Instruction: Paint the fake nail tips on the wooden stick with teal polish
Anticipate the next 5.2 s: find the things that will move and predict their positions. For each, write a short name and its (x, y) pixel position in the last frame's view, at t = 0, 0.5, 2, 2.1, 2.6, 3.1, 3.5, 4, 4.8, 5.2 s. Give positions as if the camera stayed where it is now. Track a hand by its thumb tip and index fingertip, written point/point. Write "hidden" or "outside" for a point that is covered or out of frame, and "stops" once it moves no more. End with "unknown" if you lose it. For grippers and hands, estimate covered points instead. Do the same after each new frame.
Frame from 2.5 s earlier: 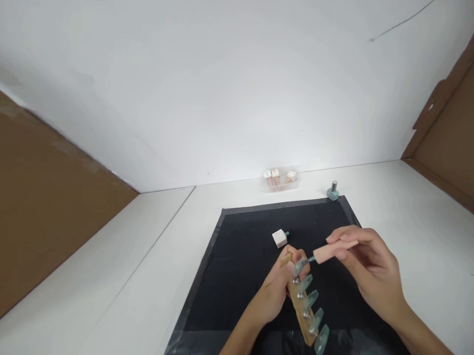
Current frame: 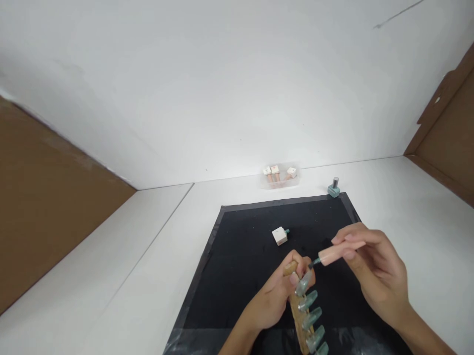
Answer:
wooden stick with teal fake nail tips: (301, 313) (302, 309) (293, 310) (293, 310) (292, 309) (290, 309) (282, 313) (303, 328) (294, 326) (307, 323)
nail polish brush with pink handle: (338, 252) (336, 255) (327, 264) (322, 266) (321, 264) (320, 266) (331, 254) (328, 264) (339, 250) (330, 260)
left hand: (299, 273)/(298, 280) (304, 278)/(301, 284) (300, 255)/(291, 267) (299, 255)/(290, 266) (297, 255)/(290, 267) (296, 252)/(289, 264) (292, 257)/(282, 271) (306, 277)/(306, 290) (289, 269)/(295, 280) (309, 307)/(302, 286)
right hand: (347, 249)/(345, 248) (345, 248)/(341, 245) (338, 268)/(341, 268) (333, 273)/(336, 274) (329, 268)/(331, 275) (330, 270)/(332, 283) (338, 258)/(342, 263) (333, 246)/(329, 248) (347, 232)/(340, 234) (339, 246)/(334, 249)

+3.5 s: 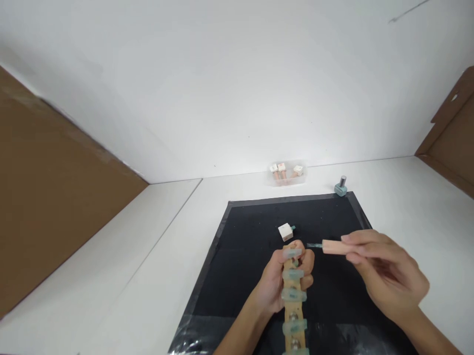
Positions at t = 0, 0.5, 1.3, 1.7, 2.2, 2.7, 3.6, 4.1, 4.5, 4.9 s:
wooden stick with teal fake nail tips: (293, 300) (313, 314) (304, 312) (316, 309) (318, 311) (321, 308) (306, 301) (307, 292) (298, 290) (295, 286)
nail polish brush with pink handle: (341, 248) (337, 257) (348, 245) (340, 253) (339, 257) (337, 261) (342, 248) (330, 255) (334, 248) (338, 240)
left hand: (302, 250)/(292, 263) (316, 268)/(315, 281) (299, 260)/(305, 272) (320, 295)/(311, 277) (324, 297)/(312, 281) (324, 294)/(311, 283) (303, 273)/(300, 268) (304, 262)/(300, 261) (296, 263)/(293, 258) (290, 259)/(289, 261)
right hand: (347, 252)/(352, 256) (343, 241)/(338, 242) (357, 228)/(349, 230) (349, 240)/(343, 243) (345, 243)/(341, 244) (340, 244)/(336, 249) (353, 241)/(353, 241) (344, 253)/(340, 257) (345, 246)/(345, 251) (348, 237)/(349, 242)

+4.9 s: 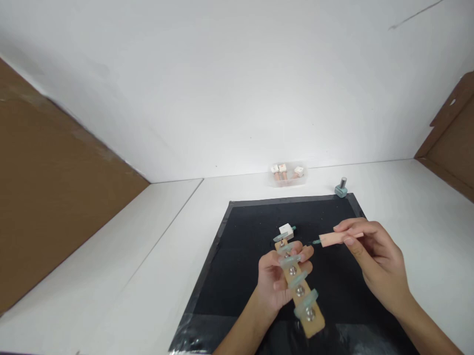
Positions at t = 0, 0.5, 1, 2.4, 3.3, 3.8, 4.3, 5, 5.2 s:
wooden stick with teal fake nail tips: (295, 281) (305, 276) (305, 278) (304, 281) (323, 301) (322, 299) (320, 301) (293, 257) (291, 266)
nail polish brush with pink handle: (337, 238) (336, 245) (338, 246) (336, 251) (338, 259) (339, 259) (344, 254) (341, 284) (340, 284)
left hand: (290, 256)/(289, 258) (301, 270)/(301, 256) (301, 268)/(304, 258) (301, 269)/(306, 261) (328, 303)/(325, 289) (327, 298)/(324, 287) (323, 303)/(319, 293) (308, 262)/(301, 249) (321, 273)/(313, 268)
right hand: (346, 235)/(347, 240) (348, 240)/(348, 242) (349, 240)/(349, 242) (348, 247)/(345, 251) (339, 238)/(337, 245) (341, 241)/(340, 249) (345, 233)/(342, 241) (316, 252)/(323, 275) (313, 252)/(321, 275)

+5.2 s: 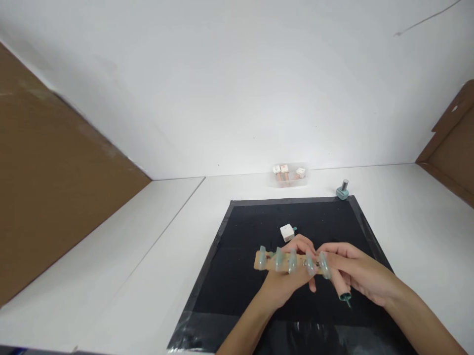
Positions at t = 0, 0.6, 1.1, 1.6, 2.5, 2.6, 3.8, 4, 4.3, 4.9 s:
wooden stick with teal fake nail tips: (292, 262) (297, 265) (302, 265) (302, 270) (304, 261) (303, 262) (299, 262) (299, 261) (295, 264) (295, 263)
nail polish brush with pink handle: (338, 280) (341, 245) (332, 249) (341, 241) (336, 242) (336, 241) (333, 241) (336, 235) (344, 234) (339, 257)
left hand: (321, 268)/(313, 265) (321, 267)/(309, 262) (318, 267)/(314, 257) (317, 274)/(314, 263) (325, 271)/(314, 260) (327, 271)/(315, 263) (308, 267)/(306, 266) (306, 267)/(304, 263) (310, 286)/(308, 272) (329, 286)/(321, 273)
right hand: (313, 249)/(321, 271) (350, 236)/(341, 239) (341, 245)/(335, 250) (352, 238)/(347, 238) (343, 242)/(333, 246) (343, 241)/(335, 244) (344, 235)/(340, 242) (347, 229)/(343, 236) (353, 223)/(347, 226) (348, 245)/(337, 249)

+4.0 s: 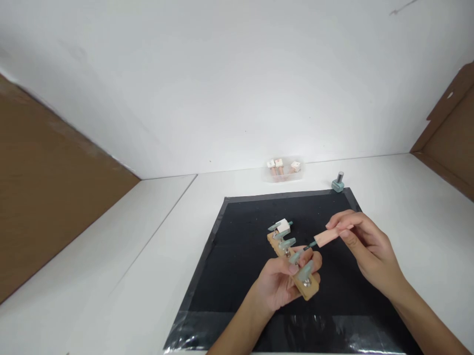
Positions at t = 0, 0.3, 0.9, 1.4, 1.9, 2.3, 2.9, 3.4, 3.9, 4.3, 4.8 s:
wooden stick with teal fake nail tips: (290, 263) (286, 266) (287, 264) (291, 263) (292, 264) (292, 264) (286, 263) (285, 254) stops
nail polish brush with pink handle: (330, 235) (338, 233) (333, 260) (325, 259) (328, 255) (329, 250) (337, 238) (328, 246) stops
left hand: (298, 271)/(297, 265) (302, 292)/(301, 274) (323, 289)/(315, 274) (317, 283)/(314, 273) (319, 289)/(314, 270) (318, 291)/(313, 270) (318, 289)/(312, 274) (301, 270)/(298, 253) (299, 279)/(299, 261) stops
right hand: (342, 228)/(338, 235) (349, 220)/(342, 223) (343, 247)/(330, 251) (332, 252)/(329, 267) (333, 246)/(327, 260) (335, 241)/(328, 254) (346, 229)/(337, 232) (335, 238)/(338, 240) (338, 237)/(341, 241) (340, 238)/(344, 244) (339, 239)/(345, 245)

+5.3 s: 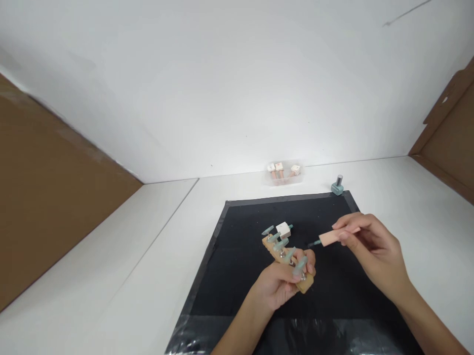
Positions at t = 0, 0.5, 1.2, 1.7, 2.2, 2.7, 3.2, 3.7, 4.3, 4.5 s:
wooden stick with teal fake nail tips: (287, 260) (281, 263) (289, 270) (293, 275) (289, 269) (288, 270) (287, 269) (293, 273) stops
nail polish brush with pink handle: (336, 235) (343, 236) (321, 249) (322, 246) (330, 254) (331, 259) (336, 258) (338, 243) (335, 250) (332, 263)
left hand: (304, 281)/(297, 271) (310, 267)/(307, 266) (308, 263)/(311, 265) (312, 269)/(315, 269) (313, 274)/(313, 273) (315, 278)/(314, 278) (317, 284)/(316, 279) (318, 280)/(320, 281) (317, 281)/(321, 280) (317, 276)/(319, 280)
right hand: (339, 232)/(345, 239) (349, 227)/(345, 219) (327, 247)/(316, 249) (328, 243)/(317, 245) (336, 247)/(325, 246) (337, 250)/(324, 251) (343, 249)/(331, 250) (343, 238)/(335, 236) (339, 243)/(332, 243) (332, 254)/(324, 258)

